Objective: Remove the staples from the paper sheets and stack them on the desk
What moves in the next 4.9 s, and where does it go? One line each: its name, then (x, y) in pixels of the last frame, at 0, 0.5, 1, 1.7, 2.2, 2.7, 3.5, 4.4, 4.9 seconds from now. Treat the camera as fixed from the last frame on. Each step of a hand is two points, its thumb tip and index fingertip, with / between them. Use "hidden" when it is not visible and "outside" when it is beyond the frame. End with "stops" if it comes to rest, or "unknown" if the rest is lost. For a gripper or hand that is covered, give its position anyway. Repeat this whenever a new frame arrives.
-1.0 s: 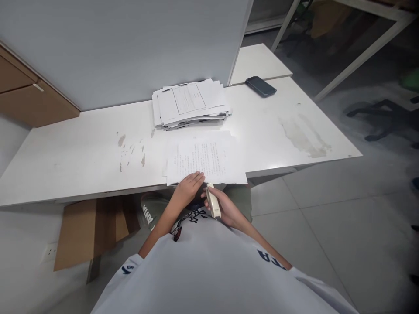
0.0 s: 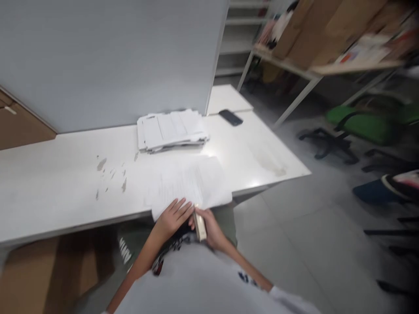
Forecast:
cream stapler: (200, 226) (206, 187) hidden hidden hidden hidden (214, 221) (190, 219) (187, 216)
printed text sheet: (190, 185) (162, 146) (167, 122) (168, 127) stops
left hand: (182, 216)/(193, 209) (162, 181)/(176, 171) (162, 138)/(172, 134) (158, 174)/(166, 171) (157, 173)/(165, 171) (161, 174)/(167, 173) (175, 201)/(177, 188) (165, 208)/(180, 198) (166, 208)/(182, 197)
right hand: (195, 208)/(194, 218) (197, 178)/(200, 173) (223, 125)/(222, 117) (227, 126)/(223, 116) (224, 126)/(224, 123) unknown

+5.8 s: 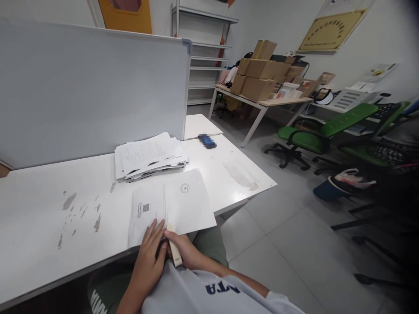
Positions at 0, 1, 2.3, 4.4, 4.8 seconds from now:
cream stapler: (174, 249) (175, 247) (178, 243) (235, 197) (169, 175)
cover sheet with QR code and seal: (169, 205) (174, 203) (179, 200) (233, 157) (165, 146)
left hand: (163, 242)/(168, 223) (168, 252)/(169, 231) (173, 250)/(173, 227) (146, 227)/(155, 219) (169, 236)/(166, 217)
right hand: (165, 229)/(164, 240) (168, 230)/(164, 233) (173, 223)/(171, 239) (225, 181)/(225, 189) (160, 164)/(161, 169)

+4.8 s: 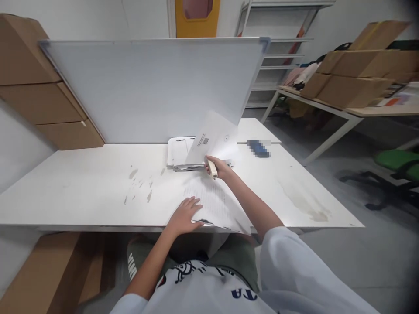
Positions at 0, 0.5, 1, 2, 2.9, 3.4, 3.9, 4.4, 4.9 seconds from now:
cream stapler: (213, 169) (212, 174) (197, 180) (196, 173) (197, 178) (240, 227) (225, 261) stops
cover sheet with QR code and seal: (213, 141) (199, 153) (200, 152) (202, 150) stops
printed text sheet: (213, 203) (213, 203) (213, 203) (213, 203) (213, 203) (207, 201) (214, 207) (208, 213) (207, 211)
left hand: (203, 224)/(203, 207) (205, 225)/(204, 208) (204, 223)/(205, 207) (207, 220)/(206, 204) (204, 214)/(205, 204) (206, 218)/(205, 204) (191, 234)/(207, 225) (184, 242)/(202, 237) (186, 244)/(200, 241)
right hand: (206, 157)/(207, 161) (207, 158)/(205, 163) (186, 169)/(190, 169) (189, 166)/(191, 161) (185, 173)/(186, 168) (231, 207)/(221, 207) (216, 235)/(211, 242) (215, 238)/(209, 251) (220, 258)/(211, 251)

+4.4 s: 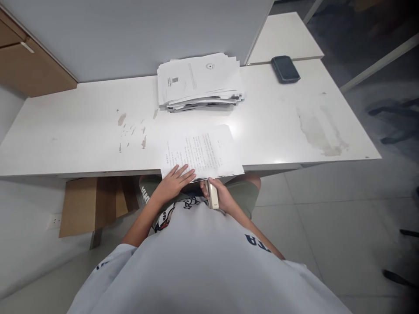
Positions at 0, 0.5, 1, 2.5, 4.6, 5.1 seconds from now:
cream stapler: (212, 194) (215, 195) (216, 189) (211, 170) (205, 189) (199, 187)
printed text sheet: (201, 155) (199, 154) (203, 156) (203, 128) (197, 149) (193, 145)
left hand: (180, 182)/(197, 176) (181, 183)/(195, 179) (187, 187)/(200, 185) (157, 183)/(152, 179) (191, 157)/(195, 178) (176, 144)/(179, 171)
right hand: (208, 176)/(202, 187) (211, 192)/(204, 187) (213, 178)/(209, 195) (207, 162)/(204, 178) (197, 190)/(197, 190) (209, 185)/(186, 174)

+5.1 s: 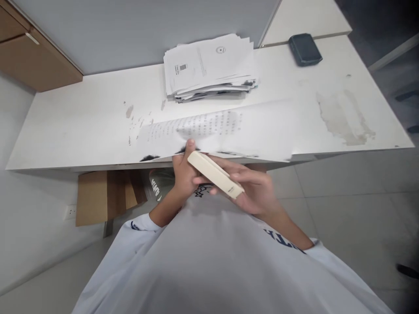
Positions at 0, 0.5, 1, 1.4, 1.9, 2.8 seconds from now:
cream stapler: (215, 175) (200, 155) (189, 151) (187, 153) (186, 155) (209, 168)
printed text sheet: (209, 132) (192, 113) (200, 98) (188, 102) (179, 72) (197, 133)
left hand: (188, 132)/(191, 161) (175, 134)/(192, 134) (179, 135)/(196, 129) (172, 132)/(186, 120) (166, 127)/(175, 118) (198, 146)/(196, 146)
right hand: (226, 173)/(200, 163) (214, 165)/(205, 139) (185, 186)/(188, 134) (177, 190)/(179, 131) (244, 166)/(220, 169) (203, 175)/(202, 167)

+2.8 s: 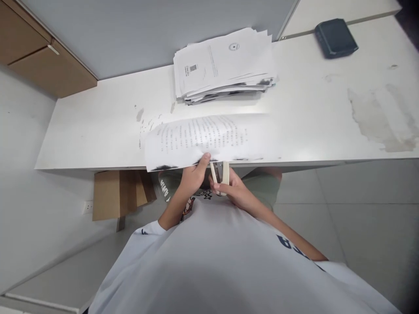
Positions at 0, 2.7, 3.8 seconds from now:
cream stapler: (221, 175) (241, 92) (265, 184)
cover sheet with QR code and seal: (218, 62) (214, 75) (248, 135)
printed text sheet: (208, 140) outside (221, 54)
left hand: (209, 153)/(207, 152) outside (227, 164)/(245, 150)
right hand: (214, 184)/(213, 174) (242, 99)/(240, 79) (256, 183)/(261, 171)

